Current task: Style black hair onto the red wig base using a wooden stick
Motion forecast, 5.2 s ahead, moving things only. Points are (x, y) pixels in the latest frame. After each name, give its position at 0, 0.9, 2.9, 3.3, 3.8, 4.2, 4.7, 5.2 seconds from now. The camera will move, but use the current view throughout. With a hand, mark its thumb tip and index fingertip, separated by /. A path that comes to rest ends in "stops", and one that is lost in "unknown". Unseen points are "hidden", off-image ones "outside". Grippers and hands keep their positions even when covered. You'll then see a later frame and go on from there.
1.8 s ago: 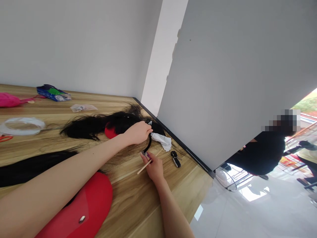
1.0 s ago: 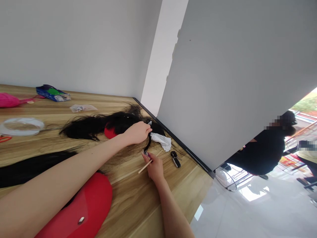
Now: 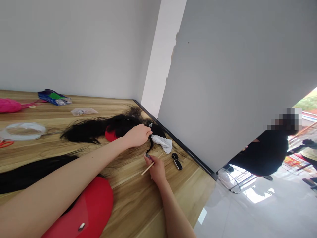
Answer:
thin wooden stick: (153, 164) (154, 163) (158, 161) (159, 161) (158, 162) (164, 155) (159, 161) (154, 162)
lock of black hair: (151, 145) (151, 142) (152, 143) (150, 141) (147, 139) (146, 145) (145, 153) (143, 153)
small purple thread snips: (150, 158) (150, 160) (155, 154) (155, 155) (155, 157) (161, 152) (152, 160) (148, 160)
right hand: (146, 157)/(145, 163) (146, 158)/(146, 163) (151, 153)/(150, 159) (151, 153)/(150, 161) (151, 156)/(151, 156) (161, 150)/(156, 148) (151, 156)/(145, 155) (145, 159)/(141, 162)

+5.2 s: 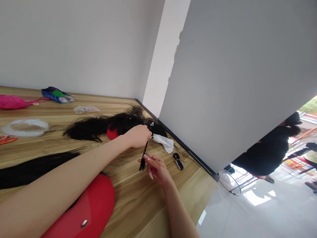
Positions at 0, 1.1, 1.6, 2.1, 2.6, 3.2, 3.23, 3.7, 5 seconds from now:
thin wooden stick: (156, 161) (155, 168) (156, 165) (158, 163) (165, 161) (167, 163) (167, 163) (163, 162) (156, 162)
lock of black hair: (145, 152) (149, 141) (150, 140) (149, 140) (146, 143) (150, 154) (150, 154) (147, 157) (146, 147)
small purple thread snips: (150, 159) (149, 159) (153, 160) (155, 158) (163, 154) (158, 157) (158, 157) (154, 158) (150, 159)
left hand: (152, 141)/(150, 137) (151, 133)/(147, 136) (151, 133)/(147, 136) (151, 134)/(147, 137) (150, 134)/(146, 136) (154, 143)/(149, 147) (154, 142)/(149, 147) (153, 141)/(148, 144) (152, 133)/(149, 135)
right hand: (147, 157)/(142, 161) (144, 160)/(143, 165) (150, 159)/(151, 162) (152, 157)/(154, 155) (158, 151)/(160, 149) (157, 153)/(151, 151) (157, 153)/(151, 151) (152, 155)/(147, 154) (147, 158)/(141, 158)

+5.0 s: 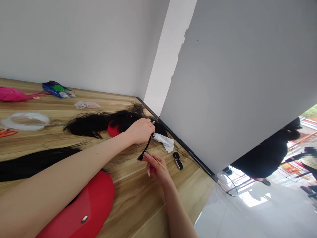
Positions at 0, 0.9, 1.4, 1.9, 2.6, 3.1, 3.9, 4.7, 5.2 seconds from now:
thin wooden stick: (157, 161) (166, 158) (162, 159) (161, 161) (156, 164) (156, 163) (156, 163) (158, 162) (159, 162)
lock of black hair: (147, 145) (150, 137) (149, 146) (150, 146) (149, 150) (150, 148) (150, 146) (152, 144) (152, 143)
small purple thread snips: (150, 157) (165, 153) (159, 153) (157, 152) (152, 156) (151, 158) (151, 160) (153, 158) (154, 157)
left hand: (154, 132)/(150, 133) (153, 132)/(150, 133) (153, 137)/(151, 138) (152, 142)/(152, 143) (155, 142)/(153, 143) (156, 138)/(153, 139) (158, 134)/(154, 135) (157, 128)/(154, 130) (157, 128)/(154, 130)
right hand: (147, 156)/(141, 156) (161, 152)/(161, 151) (156, 154)/(156, 150) (155, 154)/(155, 150) (148, 157)/(149, 152) (146, 159)/(147, 154) (146, 159)/(147, 157) (148, 156)/(149, 156) (149, 155)/(149, 155)

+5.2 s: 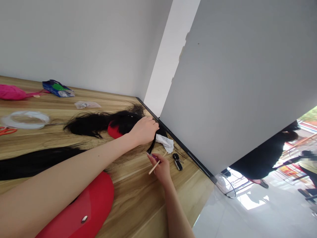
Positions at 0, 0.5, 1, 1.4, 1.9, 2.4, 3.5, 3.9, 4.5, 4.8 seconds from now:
thin wooden stick: (158, 163) (158, 163) (159, 163) (166, 160) (171, 164) (168, 163) (161, 162) (159, 162) (155, 168) (163, 161)
lock of black hair: (153, 144) (154, 142) (153, 140) (150, 141) (153, 154) (153, 151) (151, 145) (152, 144) (153, 138) (153, 135)
small purple thread snips: (155, 158) (154, 158) (155, 159) (163, 156) (160, 157) (158, 157) (154, 159) (153, 158) (151, 159) (161, 157)
left hand: (158, 129)/(155, 131) (158, 129)/(155, 131) (155, 128)/(152, 131) (154, 130)/(151, 132) (156, 144)/(153, 145) (156, 136)/(153, 137) (154, 128)/(152, 130) stops
right hand: (149, 156)/(149, 156) (149, 156)/(149, 157) (150, 157)/(151, 157) (158, 152)/(158, 150) (161, 156)/(154, 155) (159, 157)/(153, 156) (152, 158)/(148, 157) (151, 158)/(147, 157) (147, 161)/(148, 159) (156, 155)/(158, 154)

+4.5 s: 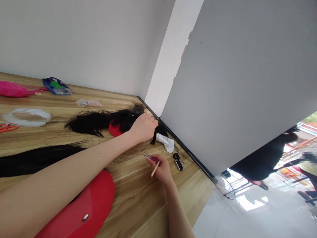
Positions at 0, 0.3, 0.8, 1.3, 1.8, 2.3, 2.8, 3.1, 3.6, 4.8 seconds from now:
thin wooden stick: (156, 168) (164, 160) (168, 160) (167, 159) (163, 161) (160, 162) (159, 165) (159, 166) (158, 169) (156, 171)
lock of black hair: (154, 138) (155, 134) (155, 145) (154, 147) (151, 150) (150, 150) stops
small purple thread snips: (152, 158) (162, 156) (164, 156) (160, 157) (157, 158) (154, 159) (151, 161) (149, 162) (147, 165) (146, 166)
left hand: (156, 125)/(154, 127) (156, 126)/(153, 128) (159, 138)/(155, 140) (158, 137)/(155, 139) (157, 138)/(154, 139) (157, 137)/(154, 138) (157, 135)/(154, 137) stops
right hand: (148, 160)/(149, 159) (157, 155)/(159, 154) (162, 151)/(158, 148) (162, 150)/(156, 149) (155, 153)/(150, 154) (151, 155)/(148, 157) (148, 160)/(144, 159) (146, 160)/(142, 160) (143, 164)/(139, 164) (142, 164)/(139, 166)

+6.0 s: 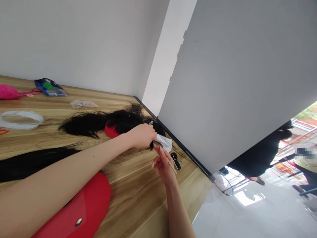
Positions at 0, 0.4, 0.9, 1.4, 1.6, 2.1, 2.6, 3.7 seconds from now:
thin wooden stick: (169, 163) (166, 165) (163, 164) (160, 164) (159, 163) (157, 163) (154, 167) (159, 163)
small purple thread snips: (163, 155) (156, 159) (153, 159) (151, 160) (151, 160) (150, 160) (150, 159) (155, 155)
left hand: (155, 140)/(151, 141) (157, 139)/(151, 142) (155, 132)/(151, 135) (154, 131)/(151, 132) (153, 129)/(150, 131) (154, 127)/(150, 130) (153, 127)/(150, 129) (152, 140)/(151, 142)
right hand: (161, 151)/(156, 148) (156, 155)/(150, 153) (152, 157)/(146, 155) (150, 158)/(144, 158) (149, 158)/(143, 157) (148, 159)/(143, 157) (145, 160)/(145, 158) (151, 155)/(152, 151)

